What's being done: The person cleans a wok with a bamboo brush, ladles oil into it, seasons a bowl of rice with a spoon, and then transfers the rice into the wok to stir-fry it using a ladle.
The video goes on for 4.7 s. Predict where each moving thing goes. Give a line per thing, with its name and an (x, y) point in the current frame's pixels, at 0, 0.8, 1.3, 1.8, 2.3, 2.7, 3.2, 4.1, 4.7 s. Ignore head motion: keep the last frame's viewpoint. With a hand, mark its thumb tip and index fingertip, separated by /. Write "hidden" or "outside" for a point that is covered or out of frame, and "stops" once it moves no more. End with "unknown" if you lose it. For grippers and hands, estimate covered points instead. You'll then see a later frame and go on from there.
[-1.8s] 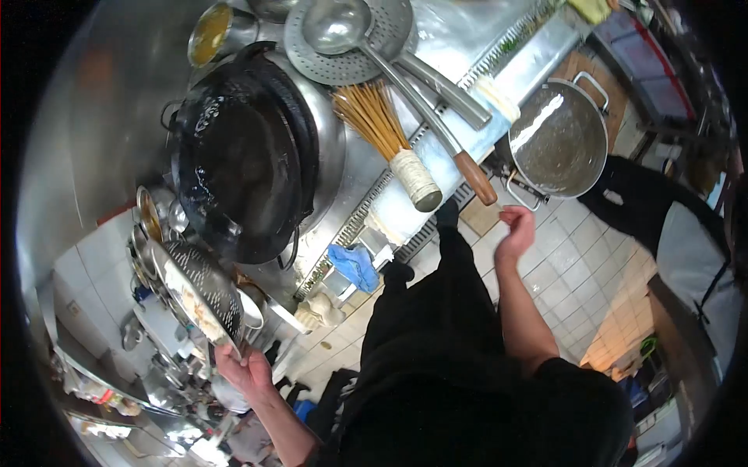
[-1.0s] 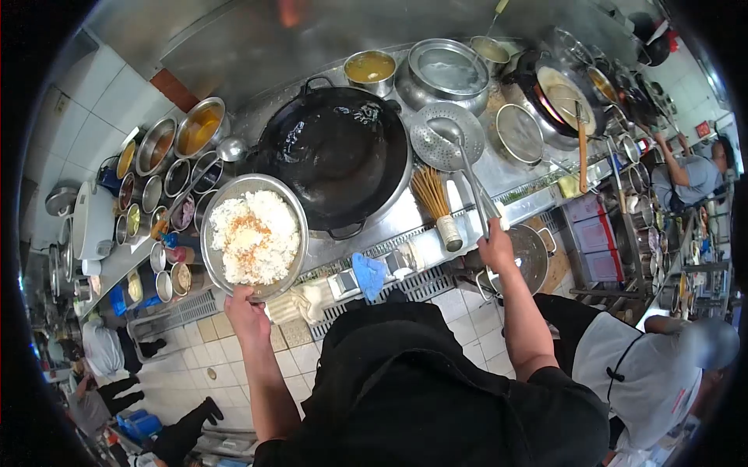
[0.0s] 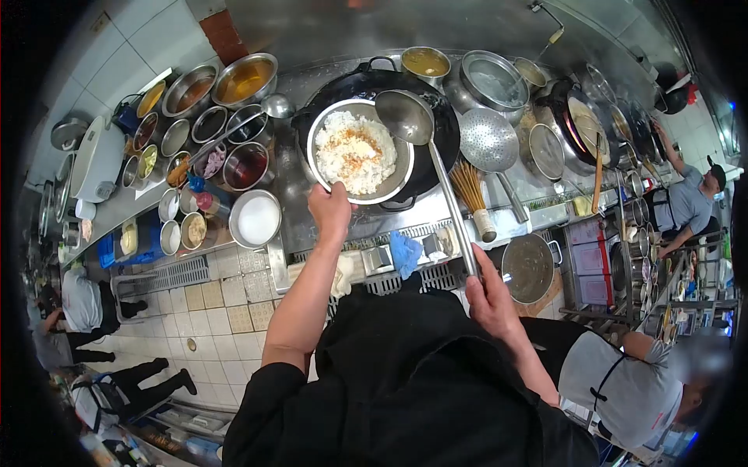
steel colander bowl: (360, 152) (369, 157) (368, 157) (376, 156) (381, 154) (388, 159) (380, 150) (378, 102) (373, 70)
steel ladle with wooden grip: (444, 184) (434, 197) (427, 212) (423, 214) (426, 210) (426, 217) (456, 198) (471, 199) (465, 193)
seasoned white rice: (354, 153) (364, 160) (365, 159) (369, 156) (372, 156) (380, 163) (383, 147) (435, 135) (401, 144)
left hand: (340, 182)/(345, 184) (356, 185)/(358, 192) (361, 183)/(361, 189) (369, 184)/(367, 188) (366, 177)/(365, 179) (368, 178)/(369, 179) (361, 172)/(363, 174) (353, 119)/(351, 115) (345, 86)/(342, 81)
right hand: (474, 280)/(479, 248) (466, 271)/(463, 247) (459, 273)/(450, 255) (455, 269)/(441, 256) (465, 269)/(453, 254) (470, 269)/(451, 257) (503, 244)/(474, 230) (518, 241)/(494, 227) (507, 229)/(487, 219)

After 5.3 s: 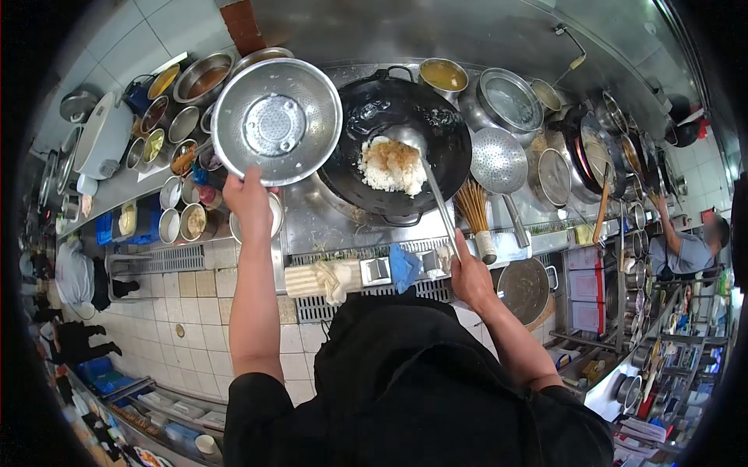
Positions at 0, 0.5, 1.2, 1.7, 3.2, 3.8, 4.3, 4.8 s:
steel colander bowl: (277, 123) (240, 168) (239, 268) outside outside hidden hidden hidden
steel ladle with wooden grip: (436, 196) (438, 199) (448, 200) (439, 179) (458, 223) (454, 204) (431, 197) (391, 153)
blue cloth: (403, 267) (403, 267) (403, 267) (403, 267) (403, 267) (407, 258) (415, 266) (392, 221)
left hand: (257, 165)/(257, 163) (228, 217)/(226, 214) (249, 311)/(254, 311) outside outside (410, 269)/(408, 256) (404, 258)/(409, 251) (380, 226)/(374, 226)
right hand: (457, 263)/(464, 233) (459, 269)/(467, 238) (469, 250)/(472, 223) (448, 188)/(448, 208) (483, 259)/(479, 248) (484, 261)/(475, 238) (432, 265)/(441, 252) (405, 227)/(417, 213)

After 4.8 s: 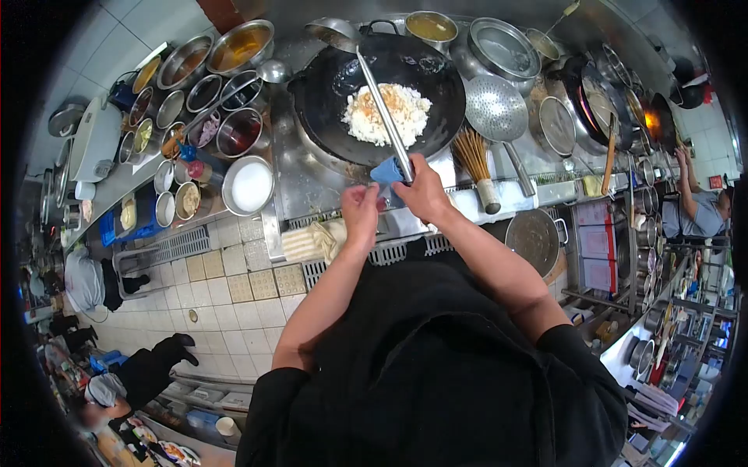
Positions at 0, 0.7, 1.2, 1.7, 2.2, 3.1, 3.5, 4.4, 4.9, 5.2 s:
steel ladle with wooden grip: (381, 107) (394, 115) (453, 151) (477, 109) (418, 86) (393, 63) (395, 62) (404, 82) (418, 84) (417, 128)
blue cloth: (387, 179) (396, 174) stops
left hand: (374, 184)/(368, 185) (386, 161)/(400, 166) (398, 166)/(402, 163) (388, 159)/(403, 164) (371, 165)/(396, 165) (382, 161)/(407, 171) (386, 159)/(401, 170) (402, 169)/(406, 167) stops
right hand: (399, 185)/(411, 169) (423, 181)/(425, 160) (504, 204)/(484, 186) (542, 52)/(534, 71) (427, 16)/(438, 38) outside/(407, 10) outside/(390, 12) (417, 49)/(424, 68) (425, 77)/(432, 80) (457, 166)/(442, 143)

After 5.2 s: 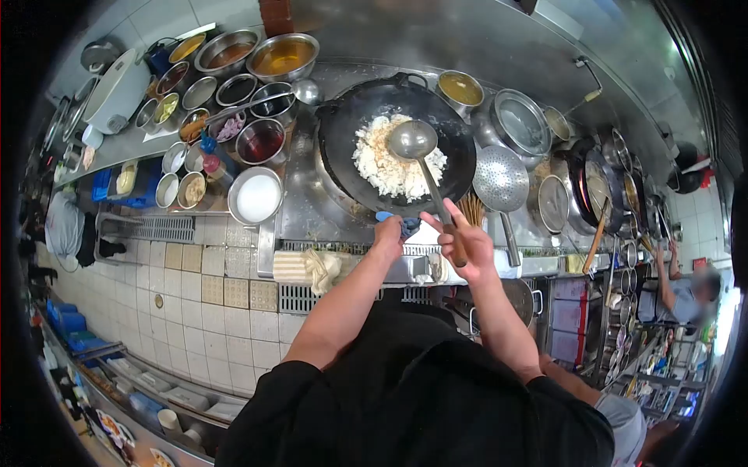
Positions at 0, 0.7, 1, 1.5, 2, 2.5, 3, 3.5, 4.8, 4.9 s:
steel ladle with wooden grip: (432, 187) (439, 227) (471, 249) (476, 261) (470, 254) (449, 250) (444, 240) (443, 232) (485, 268) (472, 254)
seasoned white rice: (396, 159) (397, 142) (395, 154) (387, 182) (392, 153) (389, 149) (396, 137) (389, 139) (390, 185) (392, 178)
black wok: (397, 147) (400, 177) (400, 170) (403, 186) (401, 193) (399, 193) (399, 188) (403, 175) (405, 191) (407, 175)
blue cloth: (402, 223) (388, 257) (388, 244) (387, 264) (385, 277) (380, 289) (385, 280) (387, 266) (388, 260) (388, 241)
left hand: (404, 219)/(406, 217) (394, 259)/(398, 250) (389, 242)/(395, 236) (388, 264)/(393, 256) (387, 273)/(392, 263) (388, 280)/(393, 267) (392, 275)/(398, 267) (391, 266)/(396, 257) (389, 255)/(396, 251) (389, 233)/(398, 232)
right hand: (461, 228)/(451, 205) (463, 293)/(462, 262) (504, 307)/(500, 275) (513, 321)/(508, 290) (497, 321)/(497, 292) (471, 320)/(474, 293) (464, 299)/(464, 274) (459, 294)/(461, 268) (518, 324)/(512, 297) (505, 300)/(498, 274)

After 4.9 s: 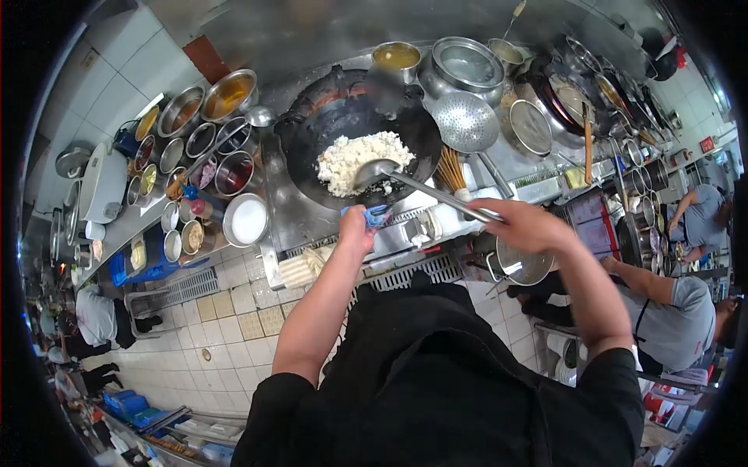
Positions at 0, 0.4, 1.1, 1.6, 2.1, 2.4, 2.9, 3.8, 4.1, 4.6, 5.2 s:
steel ladle with wooden grip: (436, 194) (443, 200) (429, 192) (428, 188) (429, 185) (404, 127) (337, 105) (372, 97) (401, 85) (377, 98) (356, 108)
seasoned white rice: (361, 161) (352, 153) (356, 153) (357, 155) (353, 168) (354, 148) (320, 128) (335, 133) stops
black wok: (362, 151) (363, 164) (360, 147) (359, 147) (358, 154) (356, 136) stops
blue cloth: (369, 216) (377, 249) (369, 211) (370, 213) (376, 226) (370, 200) (364, 203) (369, 201) stops
left hand: (367, 208)/(376, 204) (377, 244)/(382, 235) (367, 205)/(373, 202) (369, 208)/(374, 205) (374, 222)/(377, 220) (369, 195)/(373, 192) (367, 191)/(374, 198) (367, 187)/(375, 191) (368, 191)/(374, 193) stops
right hand: (489, 228)/(471, 204) (500, 247)/(486, 220) (476, 226)/(461, 203) (475, 221)/(461, 199) (511, 204)/(474, 196) (434, 83)/(434, 93) (335, 54)/(350, 71) (369, 35)/(380, 51) (403, 26)/(415, 45) (393, 39)/(402, 58) (363, 52)/(375, 67)

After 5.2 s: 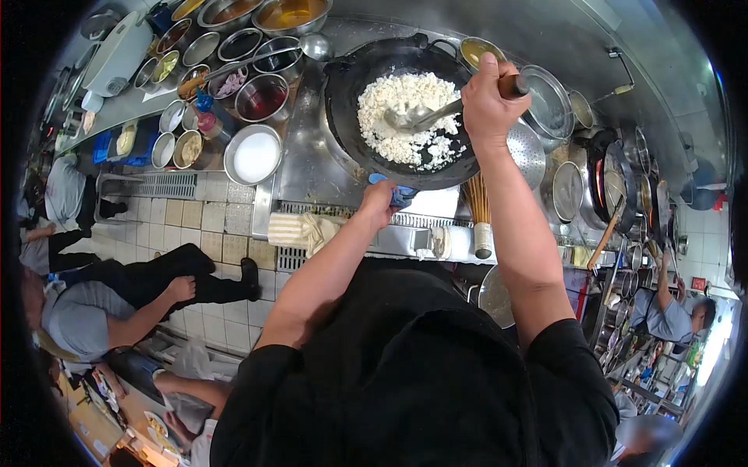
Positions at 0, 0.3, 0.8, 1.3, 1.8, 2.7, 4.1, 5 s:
steel ladle with wooden grip: (450, 109) (466, 77) (449, 72) (449, 75) (489, 117) (491, 87) (474, 87) (473, 80)
right hand: (493, 55)/(495, 79) (496, 24)/(497, 49) outside/(468, 11) outside/(464, 6) (514, 44)/(517, 66) (540, 44)/(535, 64) (512, 43)/(511, 66) (499, 20)/(499, 38)

